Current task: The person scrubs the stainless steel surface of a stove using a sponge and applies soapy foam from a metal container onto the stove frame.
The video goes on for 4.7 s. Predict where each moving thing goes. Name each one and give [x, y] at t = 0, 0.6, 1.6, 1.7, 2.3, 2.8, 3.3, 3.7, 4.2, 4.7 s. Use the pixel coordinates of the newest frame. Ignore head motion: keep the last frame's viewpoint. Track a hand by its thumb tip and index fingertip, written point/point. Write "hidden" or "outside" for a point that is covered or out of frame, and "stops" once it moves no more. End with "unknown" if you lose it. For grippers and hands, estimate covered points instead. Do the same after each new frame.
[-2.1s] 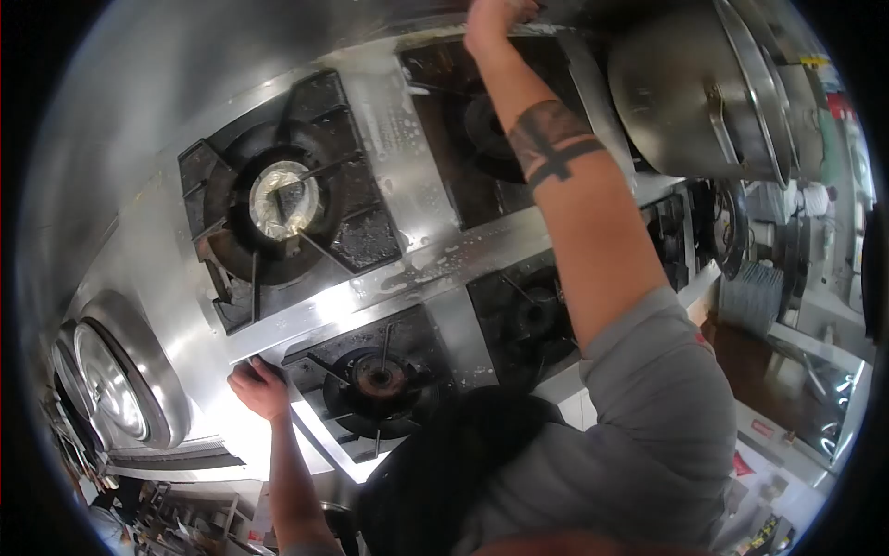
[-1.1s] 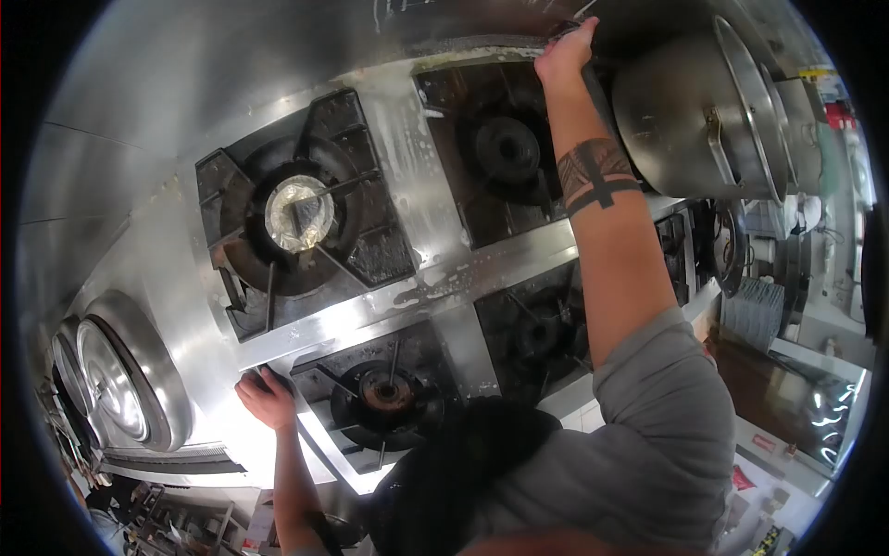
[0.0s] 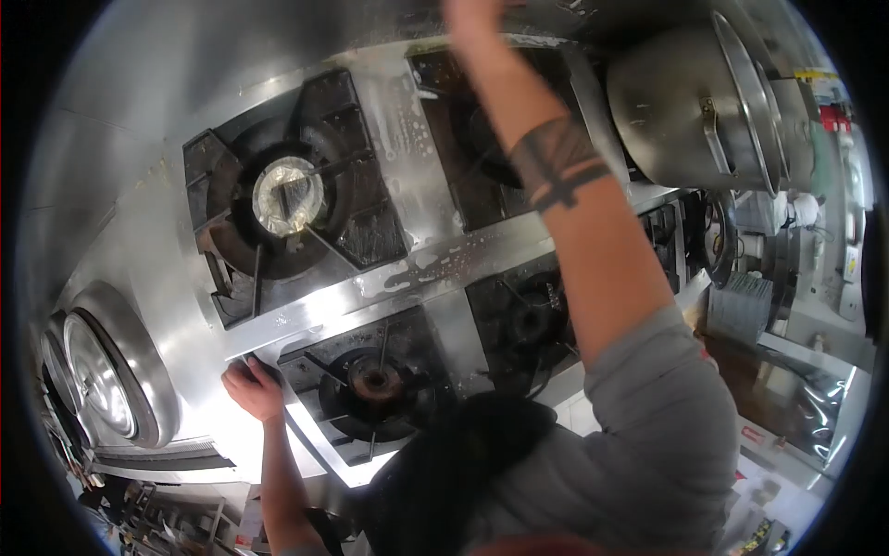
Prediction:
dark green scouring sponge: hidden [494, 8] hidden hidden [495, 10] [477, 22] [539, 2] [495, 12] [532, 3] [564, 1]
right hand: outside outside outside outside outside/[492, 11] outside/[480, 11] outside outside/[503, 4] outside outside/[544, 9]

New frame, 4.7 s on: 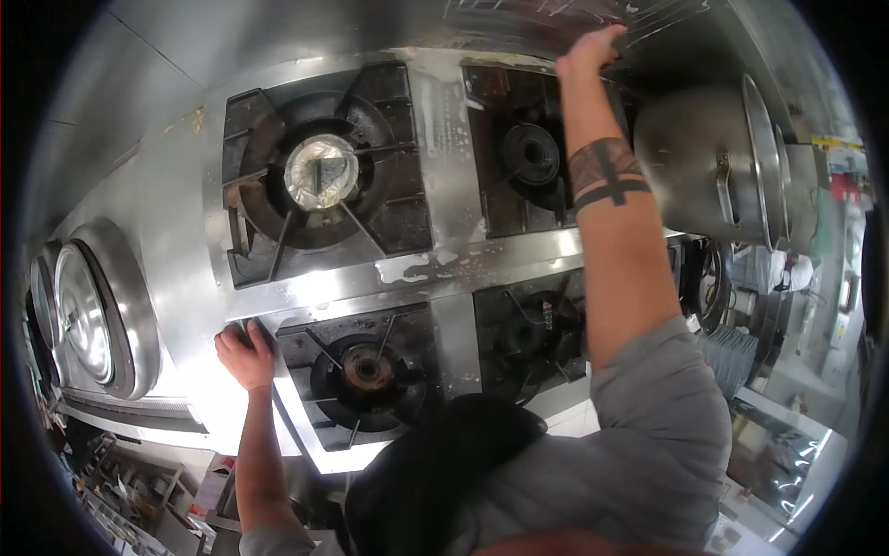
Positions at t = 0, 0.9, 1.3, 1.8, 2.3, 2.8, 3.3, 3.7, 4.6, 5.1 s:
dark green scouring sponge: [615, 44] [628, 45] [614, 39] [504, 34] [521, 42] [585, 52] hidden hidden [599, 46] [523, 40]
right hand: [598, 14]/[594, 47] [620, 22]/[625, 52] [610, 22]/[606, 47] [498, 5]/[506, 29] [525, 10]/[537, 34] [615, 47]/[595, 45] [590, 18]/[606, 44] [624, 19]/[627, 45] [605, 20]/[592, 34] [523, 9]/[529, 36]

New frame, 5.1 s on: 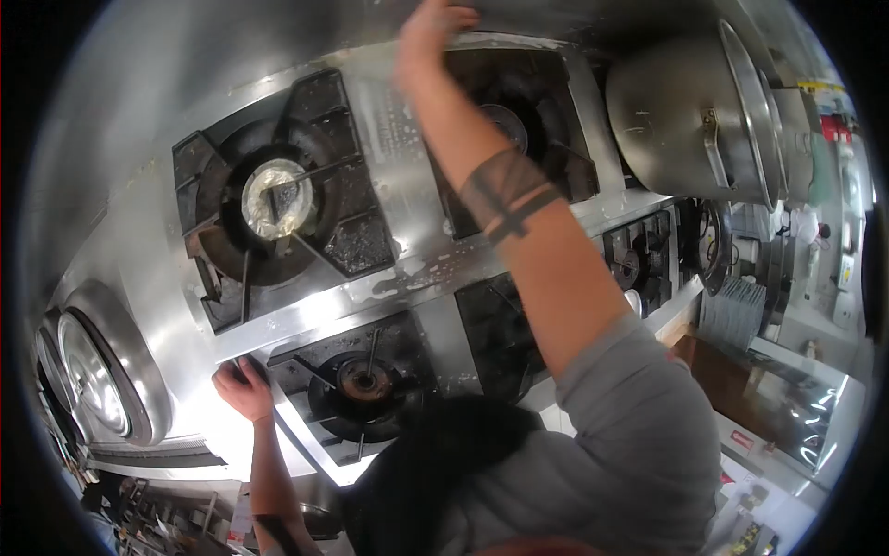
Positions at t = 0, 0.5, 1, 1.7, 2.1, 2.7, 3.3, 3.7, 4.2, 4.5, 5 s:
dark green scouring sponge: [463, 17] outside outside outside outside [313, 34] outside outside outside outside outside
right hand: outside/[471, 11] outside/[506, 1] outside outside outside [335, 50]/[299, 37] unknown

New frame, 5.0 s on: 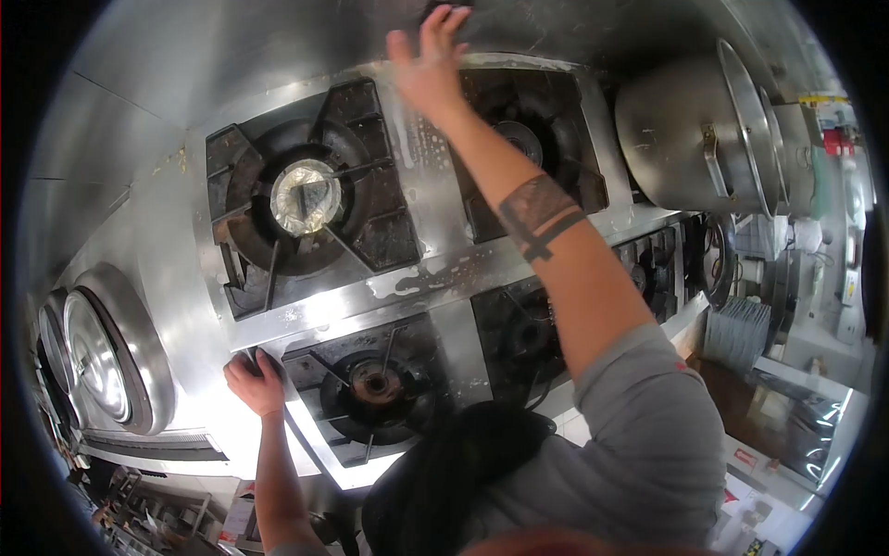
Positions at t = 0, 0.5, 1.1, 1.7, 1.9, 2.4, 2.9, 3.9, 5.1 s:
dark green scouring sponge: [444, 14] [536, 13] [514, 6] [461, 14] [540, 10] [570, 19] [596, 29] hidden hidden
right hand: [395, 35]/[451, 8] outside/[535, 11] outside/[521, 7] outside/[465, 5] outside/[553, 8] outside outside/[565, 3] outside outside/[482, 10]

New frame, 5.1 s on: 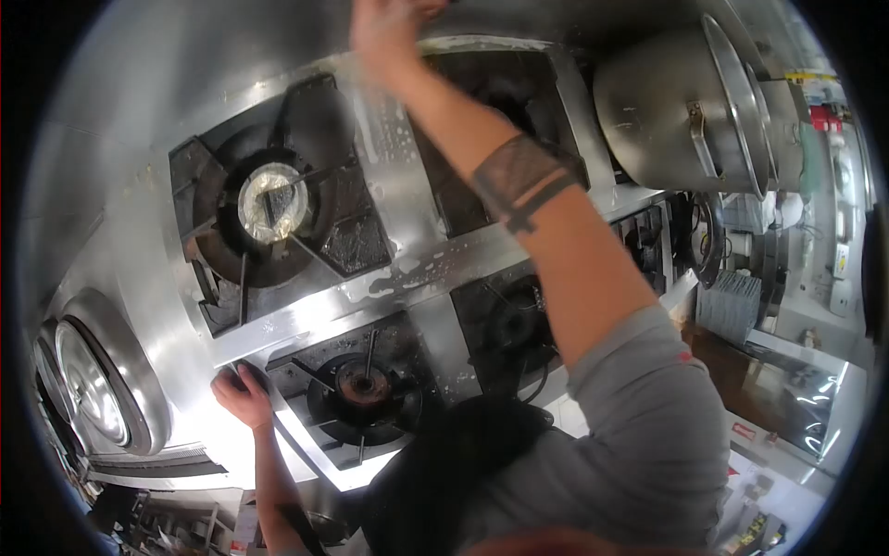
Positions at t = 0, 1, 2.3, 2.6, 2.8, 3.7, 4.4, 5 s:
dark green scouring sponge: hidden outside [611, 314] [608, 302] [612, 301] [646, 302] [548, 46] [560, 51]
right hand: outside outside [612, 321]/[611, 301] [609, 319]/[611, 310] [620, 327]/[620, 315] [655, 292]/[656, 282] [555, 51]/[552, 43] [567, 66]/[563, 48]

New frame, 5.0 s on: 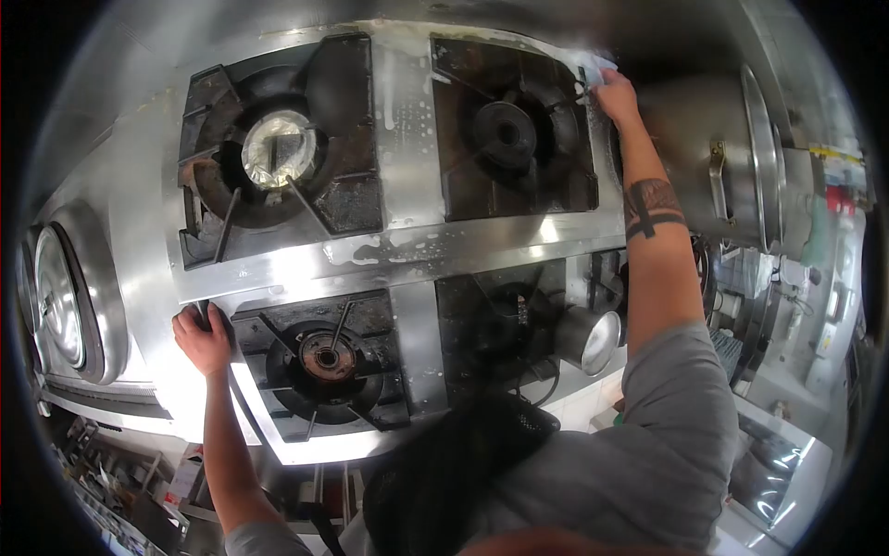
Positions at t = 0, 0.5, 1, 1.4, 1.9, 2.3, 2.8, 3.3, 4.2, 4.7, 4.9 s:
dark green scouring sponge: [596, 69] [504, 30] [463, 29] [310, 75] [151, 193] [157, 266] [338, 261] [420, 255] [432, 248] [611, 323] [615, 352]
left hand: [211, 305]/[195, 310] [210, 305]/[194, 310] [209, 307]/[194, 312] [205, 312]/[192, 318] [201, 319]/[189, 319] [195, 325]/[187, 324] [198, 331]/[186, 325] [209, 325]/[193, 320] [212, 316]/[195, 313] [219, 311]/[197, 310] [219, 308]/[197, 309]
right hand: [600, 85]/[600, 68] [520, 37]/[514, 19] [472, 35]/[472, 21] [201, 61]/[207, 54] [152, 186]/[153, 175] [151, 288]/[153, 277] [347, 282]/[340, 260] [435, 270]/[427, 255] [446, 267]/[434, 247] [621, 351]/[627, 339] [624, 365]/[632, 355]

